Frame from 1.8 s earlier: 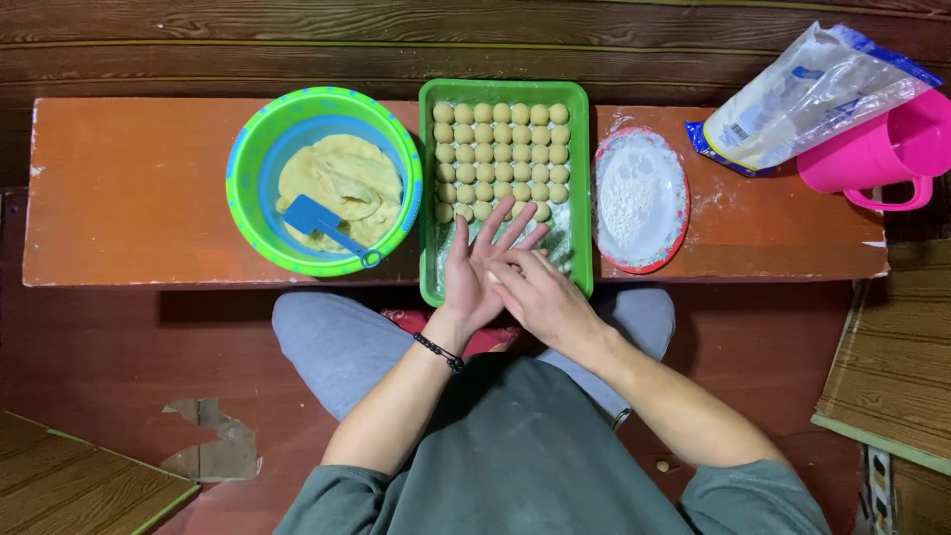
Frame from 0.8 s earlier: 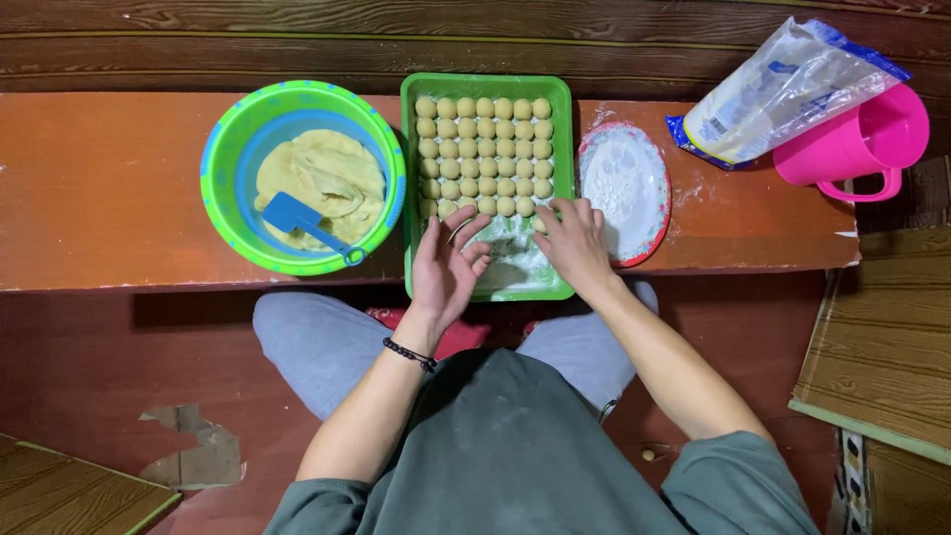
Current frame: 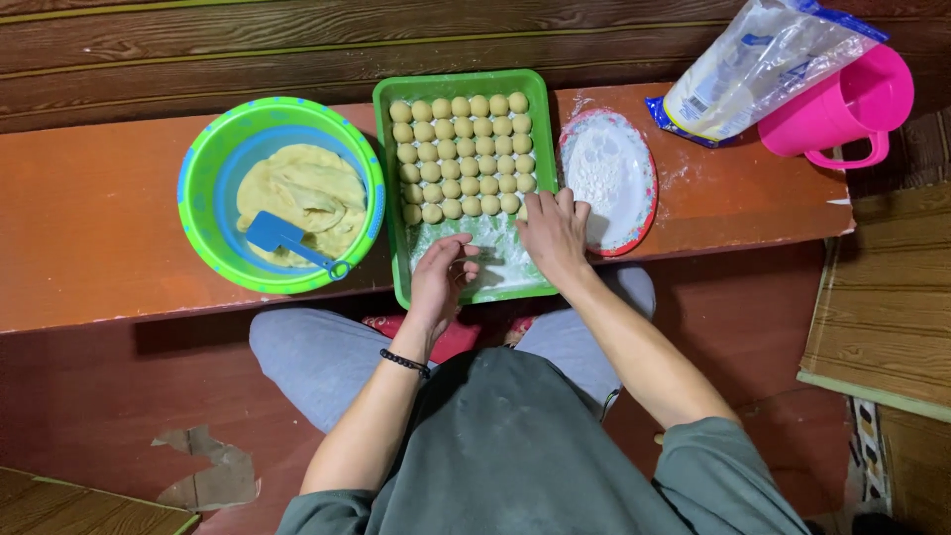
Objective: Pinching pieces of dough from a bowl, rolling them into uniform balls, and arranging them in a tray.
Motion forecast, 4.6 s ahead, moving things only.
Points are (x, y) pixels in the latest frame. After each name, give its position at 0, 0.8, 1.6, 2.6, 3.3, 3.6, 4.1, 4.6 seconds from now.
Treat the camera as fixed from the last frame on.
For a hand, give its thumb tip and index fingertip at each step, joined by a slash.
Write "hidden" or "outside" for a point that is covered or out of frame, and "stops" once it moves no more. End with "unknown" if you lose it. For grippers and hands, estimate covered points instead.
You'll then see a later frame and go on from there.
blue spatula: (290, 241) (290, 241) (290, 241) (290, 241) (290, 241) (306, 244) (329, 249) (383, 166)
left hand: (452, 243)/(465, 233) (472, 255)/(485, 255) (455, 211)/(485, 198) (460, 169)/(490, 154) (313, 191)/(340, 175) (298, 194)/(292, 162) (307, 194)/(296, 183) (275, 133)/(249, 120)
right hand: (518, 221)/(529, 201) (532, 222)/(531, 223) (496, 234)/(495, 180) (479, 228)/(475, 175) (435, 236)/(424, 214) (326, 255)/(319, 230) (330, 245)/(326, 236) (442, 226)/(417, 190)

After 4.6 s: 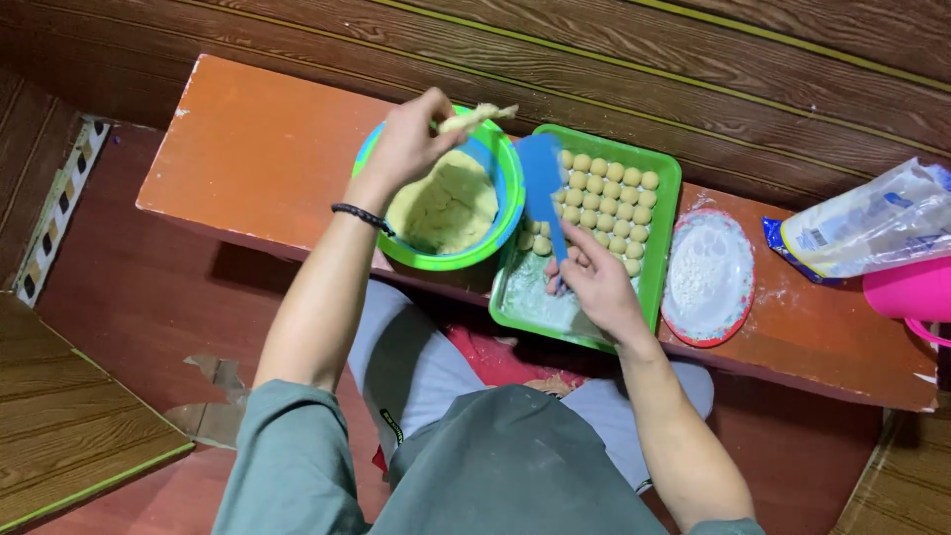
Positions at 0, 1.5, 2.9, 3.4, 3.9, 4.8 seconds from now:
blue spatula: (547, 196) (451, 171) (472, 199) stops
piece of yellow dough: (470, 119) (431, 171) (591, 316) (511, 264) (477, 253) (604, 308)
left hand: (458, 143)/(444, 127) (438, 179)/(428, 172) (601, 329)/(599, 302) (517, 277)/(515, 261) (480, 267)/(473, 248) (601, 322)/(602, 325)
right hand: (565, 264)/(553, 227) (478, 196)/(481, 197) (605, 322)/(605, 301) (602, 255)/(604, 239) (497, 243)/(483, 224) (614, 299)/(600, 285)

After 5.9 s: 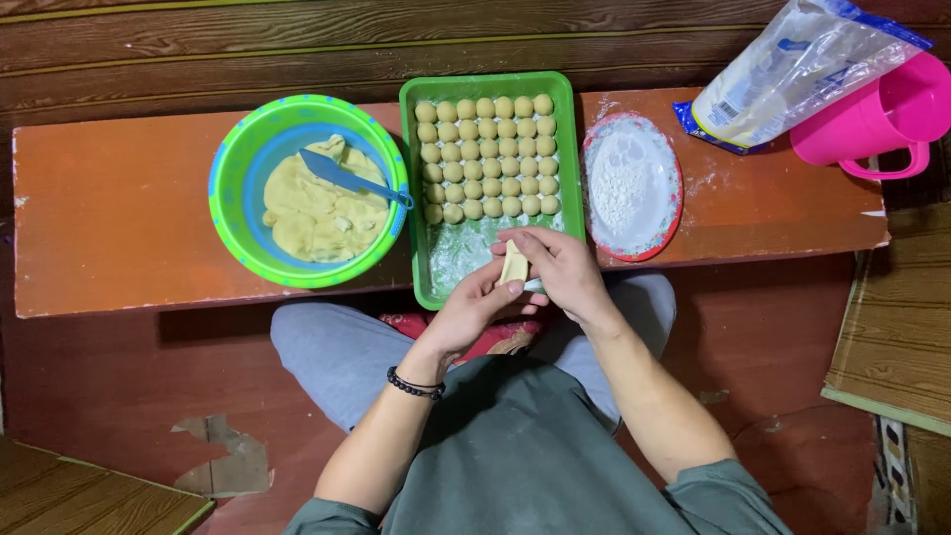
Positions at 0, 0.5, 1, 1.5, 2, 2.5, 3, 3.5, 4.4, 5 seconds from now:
piece of yellow dough: (514, 265) (506, 265) (501, 261) (504, 260) (509, 262) (503, 272) (404, 235) (351, 249) (502, 254) (508, 242)
green and blue bowl of dough: (308, 190) (308, 190) (308, 190) (308, 190) (308, 190) (308, 190) (308, 190) (294, 193) (280, 190) (280, 190)
left hand: (517, 282)/(529, 267) (472, 241)/(521, 251) (490, 251)/(514, 241) (493, 261)/(491, 225) (510, 269)/(515, 256) (511, 277)/(511, 270) (405, 236)/(404, 233) (356, 252)/(355, 250) (510, 266)/(506, 256) (493, 247)/(496, 232)
right hand: (516, 237)/(499, 231) (509, 250)/(497, 232) (506, 266)/(498, 243) (507, 266)/(501, 247) (513, 272)/(508, 245) (515, 272)/(507, 257) (571, 236)/(581, 209) (575, 234)/(584, 200) (510, 268)/(509, 251) (522, 238)/(518, 222)

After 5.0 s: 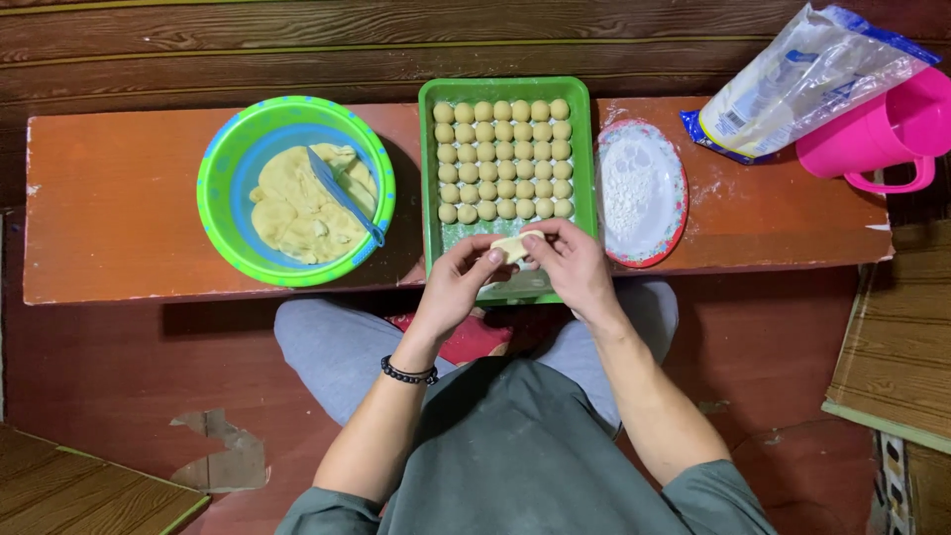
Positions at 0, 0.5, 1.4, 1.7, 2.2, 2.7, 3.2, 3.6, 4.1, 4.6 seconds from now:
piece of yellow dough: (514, 247) (504, 238) (496, 238) (499, 237) (493, 233) (496, 209) (493, 237) (499, 244) (489, 245) (497, 246)
left hand: (499, 252)/(503, 236) (502, 253)/(499, 236) (485, 245)/(486, 229) (483, 244)/(483, 228) (469, 243)/(467, 227) (481, 242)/(475, 219) (491, 249)/(480, 219) (495, 250)/(494, 237) (500, 255)/(490, 235) (499, 260)/(499, 243)
right hand: (529, 243)/(525, 227) (518, 245)/(515, 227) (502, 245)/(496, 224) (501, 246)/(497, 225) (517, 240)/(512, 218) (511, 233)/(518, 208) (505, 249)/(504, 223) (510, 248)/(509, 228) (512, 254)/(505, 230) (520, 252)/(512, 231)

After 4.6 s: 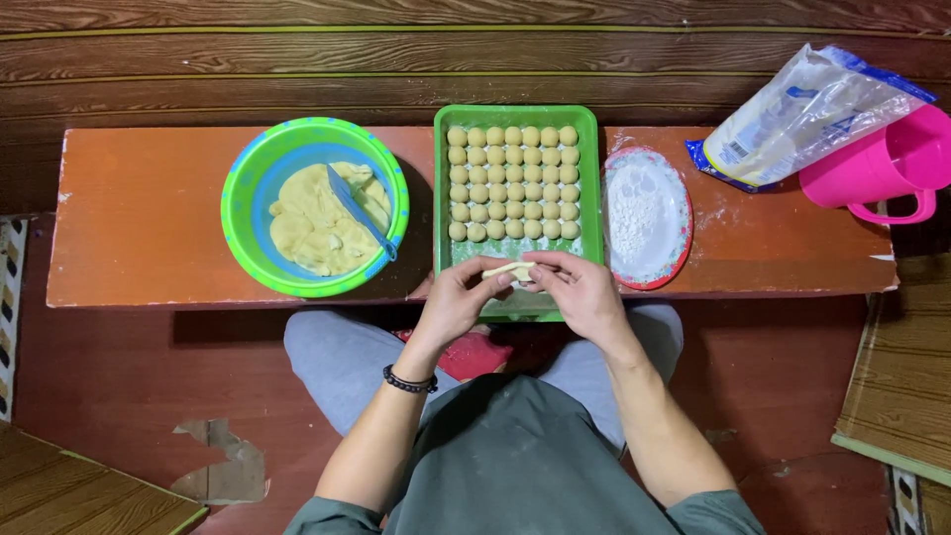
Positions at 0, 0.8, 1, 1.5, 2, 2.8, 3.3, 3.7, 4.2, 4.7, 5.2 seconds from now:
left hand: (514, 282)/(515, 266) (503, 280)/(507, 267) (501, 282)/(501, 265) (499, 279)/(499, 254) (499, 274)/(497, 252) (503, 289)/(500, 275) (495, 281)/(497, 267) (488, 268)/(493, 261) (519, 297)/(523, 279) (534, 290)/(539, 293) (533, 290)/(539, 282)
right hand: (535, 276)/(528, 255) (545, 253)/(543, 235) (548, 249)/(553, 228) (519, 267)/(526, 247) (529, 271)/(526, 252) (520, 281)/(518, 266) (532, 275)/(529, 255) (534, 271)/(531, 255) (529, 286)/(515, 265) (530, 276)/(519, 263) (526, 275)/(516, 267)

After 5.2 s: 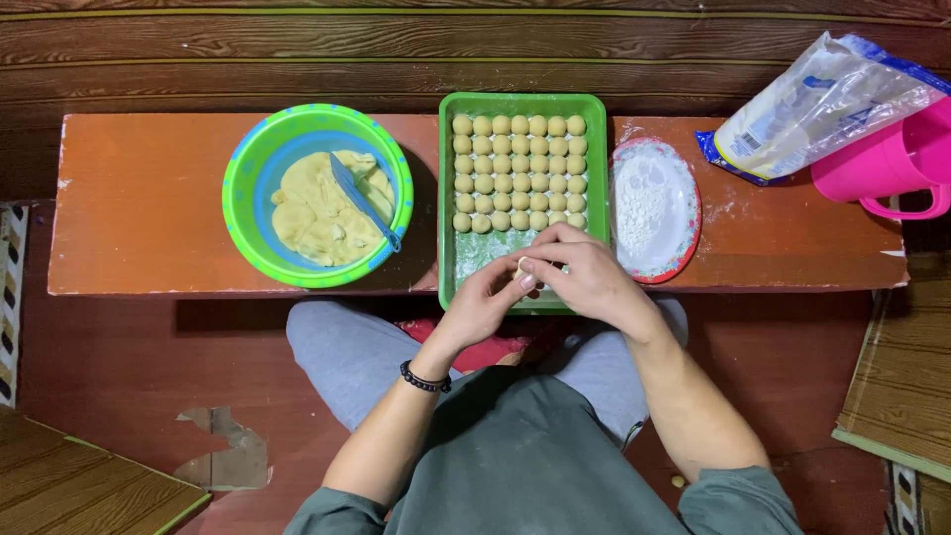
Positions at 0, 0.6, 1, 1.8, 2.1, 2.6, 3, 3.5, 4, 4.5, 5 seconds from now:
piece of yellow dough: (523, 270) (523, 268) (528, 260) (535, 257) (538, 257) (532, 259) (535, 256) (524, 263) (518, 258) (526, 248) (524, 273)
left hand: (535, 281)/(541, 274) (530, 276)/(542, 278) (525, 279)/(535, 275) (525, 289)/(533, 281) (529, 300)/(535, 279) (522, 300)/(517, 264) (528, 313)/(528, 287) (528, 270)/(529, 257) (513, 245)/(510, 229) (515, 272)/(523, 259) (517, 277)/(520, 244)
right hand: (528, 266)/(518, 257) (525, 258)/(518, 249) (530, 254)/(522, 243) (548, 220)/(539, 213) (554, 215)/(544, 210) (551, 215)/(542, 208) (555, 212)/(544, 205) (532, 252)/(530, 235) (525, 260)/(523, 235) (539, 239)/(543, 218) (538, 259)/(522, 240)

